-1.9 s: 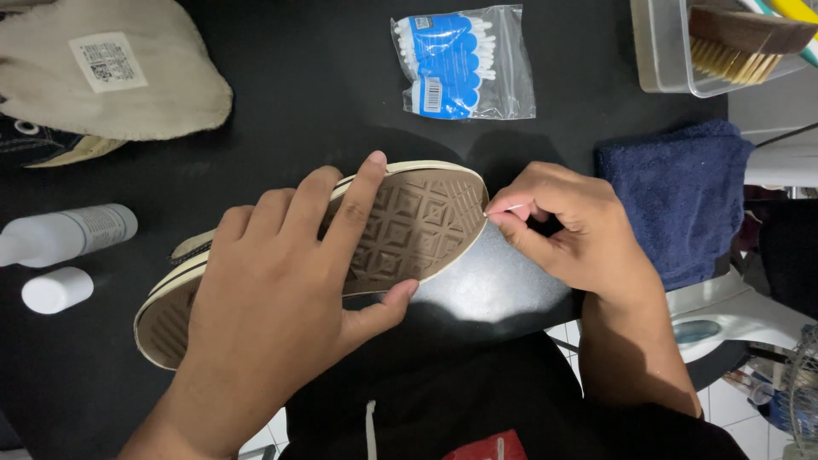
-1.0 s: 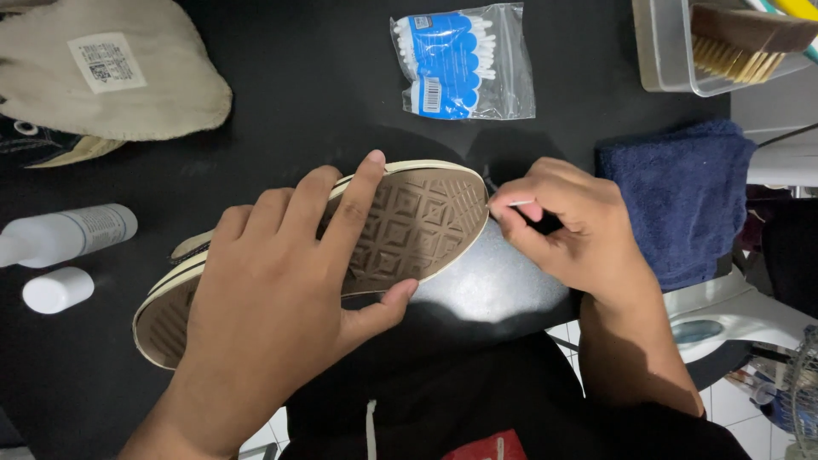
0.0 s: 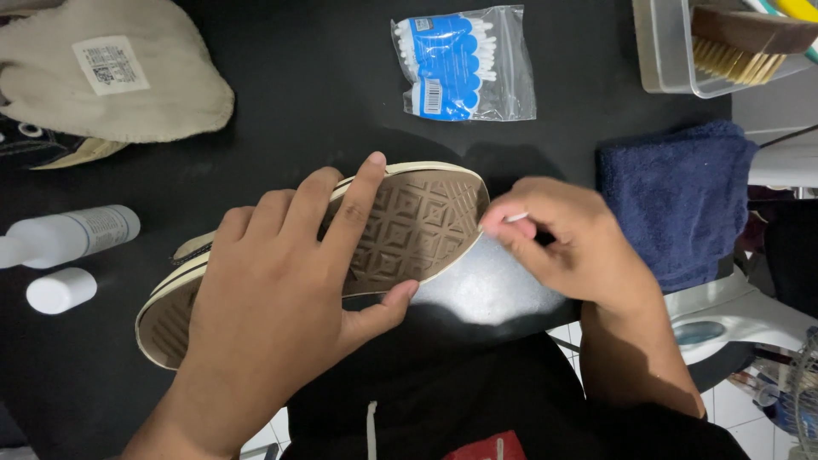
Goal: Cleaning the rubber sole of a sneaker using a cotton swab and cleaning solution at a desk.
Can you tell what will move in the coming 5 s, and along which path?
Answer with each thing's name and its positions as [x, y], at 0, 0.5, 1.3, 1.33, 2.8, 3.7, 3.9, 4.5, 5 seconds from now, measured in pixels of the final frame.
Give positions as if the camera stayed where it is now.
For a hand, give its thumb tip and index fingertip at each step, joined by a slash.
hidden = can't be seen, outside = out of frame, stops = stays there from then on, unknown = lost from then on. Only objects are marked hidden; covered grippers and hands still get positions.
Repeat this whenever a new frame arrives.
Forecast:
white cotton swab: [507, 220] [511, 219] [518, 209] [516, 217] [517, 199] [516, 195] [513, 185] [510, 193] [507, 212]
right hand: [486, 225]/[488, 234] [491, 224]/[490, 233] [498, 210]/[497, 221] [494, 215]/[494, 223] [502, 199]/[501, 206] [497, 196]/[498, 206] [493, 186]/[493, 193] [493, 191]/[490, 198] [491, 215]/[491, 218]

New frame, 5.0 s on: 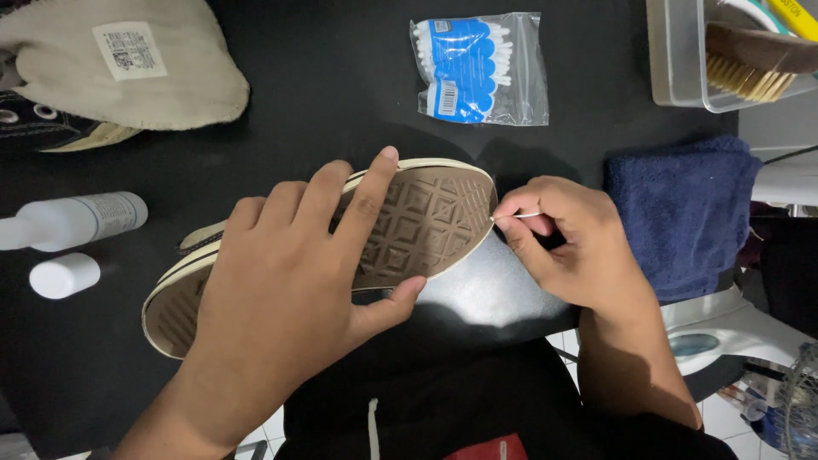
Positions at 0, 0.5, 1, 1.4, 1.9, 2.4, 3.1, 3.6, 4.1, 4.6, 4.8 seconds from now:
white cotton swab: [516, 216] [519, 212] [518, 216] [514, 227] [503, 226] [502, 223] [498, 238] [508, 233] [499, 216] [503, 222] [504, 225]
right hand: [501, 218]/[500, 221] [504, 210]/[504, 218] [500, 215]/[500, 222] [494, 226]/[492, 235] [491, 222]/[491, 222] [503, 221]/[501, 224] [487, 240]/[486, 240] [491, 233]/[494, 241] [495, 212]/[496, 217] [496, 219]/[493, 224] [496, 226]/[492, 228]

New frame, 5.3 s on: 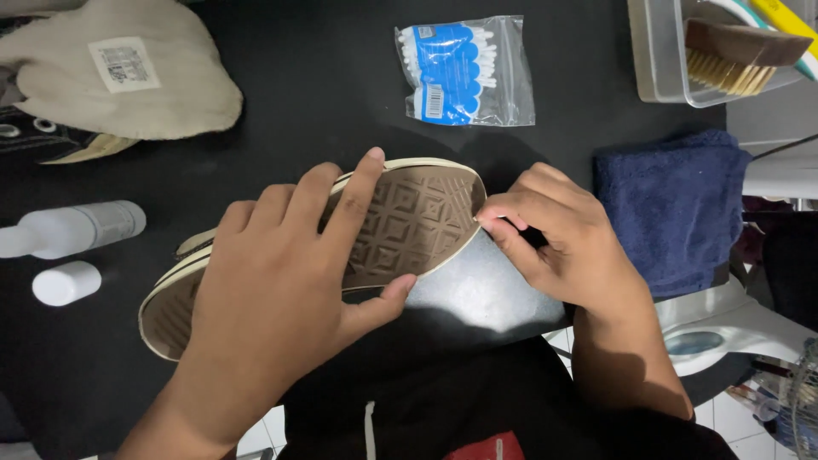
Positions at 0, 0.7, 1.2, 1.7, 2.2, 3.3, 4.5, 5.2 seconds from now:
black high-top sneaker with brown sole: [357, 247] [355, 245] [357, 245] [357, 247] [354, 247] [357, 245] [343, 267] [252, 377]
white cotton swab: [493, 218] [503, 202] [500, 208] [499, 219] [497, 215] [503, 218] [627, 179] [616, 186]
small white solution bottle: [74, 229] [74, 229] [74, 229] [74, 229] [74, 229] [74, 229] [74, 229] outside
left hand: [410, 279]/[374, 158] [413, 279]/[373, 156] [412, 279]/[375, 157] [411, 280]/[374, 159] [409, 280]/[373, 160] [412, 279]/[375, 156] [373, 315]/[354, 182] outside
right hand: [483, 217]/[482, 225] [490, 203]/[490, 208] [493, 208]/[488, 215] [484, 221]/[486, 230] [486, 213]/[485, 222] [489, 220]/[488, 228] [623, 167]/[626, 160] [643, 172]/[620, 186]

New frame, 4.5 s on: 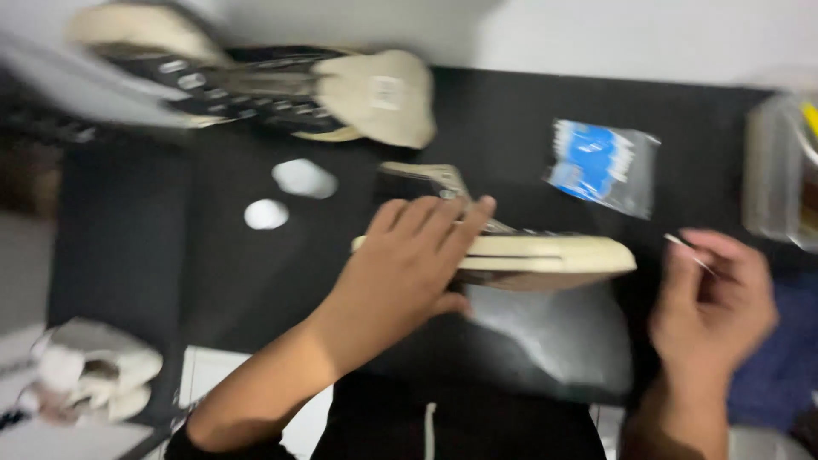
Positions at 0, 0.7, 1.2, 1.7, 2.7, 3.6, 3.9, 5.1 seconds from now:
white cotton swab: [690, 253] [682, 232] [601, 217] [576, 230] [537, 248] [539, 246] [536, 259] [535, 253]
small white solution bottle: [304, 178] [287, 150] [491, 200] [500, 207] [479, 186] stops
left hand: [461, 315]/[487, 204] [308, 162]/[290, 118] [497, 204]/[539, 162] [503, 210]/[515, 173] [506, 197]/[522, 192] [501, 193]/[525, 186] [533, 234]/[539, 218] [513, 197]/[525, 201]
right hand: [687, 242]/[690, 238] [702, 224]/[685, 233] [598, 213]/[591, 211] [562, 229]/[560, 224] [537, 247]/[534, 244] [540, 248]/[544, 242] [535, 261]/[538, 255] [535, 254]/[540, 248]

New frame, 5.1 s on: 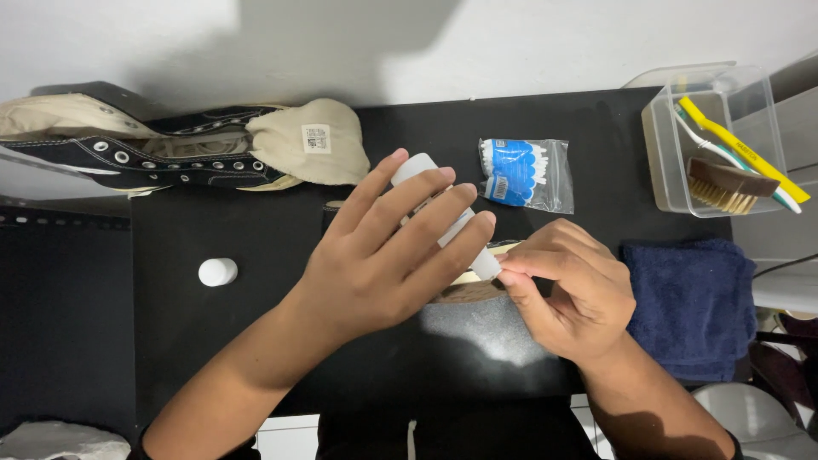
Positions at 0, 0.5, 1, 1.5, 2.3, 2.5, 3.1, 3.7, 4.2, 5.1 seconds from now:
black high-top sneaker with brown sole: [450, 287] [450, 287] [450, 287] [450, 287] [447, 279] [453, 274] [456, 257] [445, 259] [439, 261] [430, 263]
white cotton swab: [501, 268] [499, 268] [592, 253] [612, 238] [603, 242] [565, 262] [546, 276] [546, 279] [538, 277] [540, 286]
small white solution bottle: [446, 215] [438, 213] [296, 202] [277, 221] stops
left hand: [474, 219]/[485, 223] [483, 235]/[486, 230] [326, 209]/[300, 180] [292, 235]/[263, 196] [422, 289]/[411, 247] [420, 272]/[429, 229] [455, 284]/[447, 219] stops
right hand: [501, 269]/[505, 264] [498, 271]/[503, 265] [578, 248]/[578, 248] [615, 240]/[608, 243] [615, 242]/[603, 251] [565, 258]/[557, 255] [532, 276]/[532, 276] [533, 279]/[531, 278] [528, 272]/[529, 274] [528, 289]/[527, 287]

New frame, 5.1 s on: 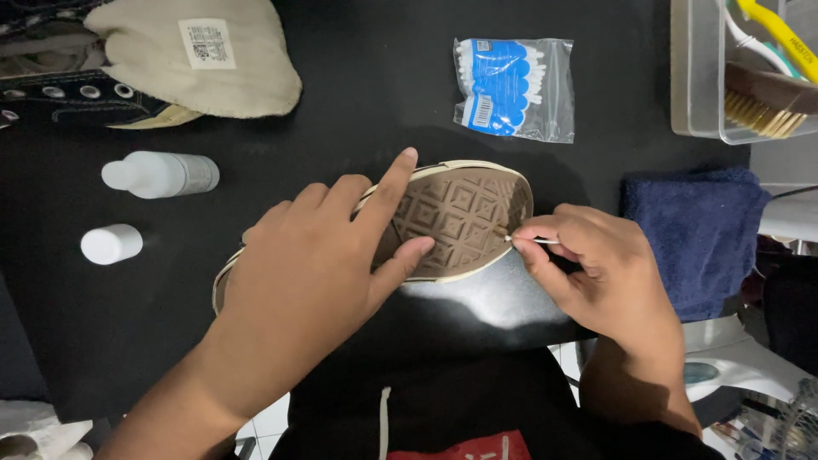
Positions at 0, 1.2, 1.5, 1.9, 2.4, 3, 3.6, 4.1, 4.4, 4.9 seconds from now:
white cotton swab: [532, 240] [527, 244] [529, 240] [533, 227] [528, 213] [527, 217] [543, 210] [513, 206] [513, 211] [510, 216]
right hand: [517, 245]/[516, 242] [512, 244]/[515, 242] [512, 239]/[515, 239] [520, 224]/[522, 223] [514, 213]/[518, 212] [514, 217]/[516, 219] [528, 211]/[527, 211] [505, 200]/[508, 205] [496, 215]/[500, 211] [495, 217]/[497, 217]

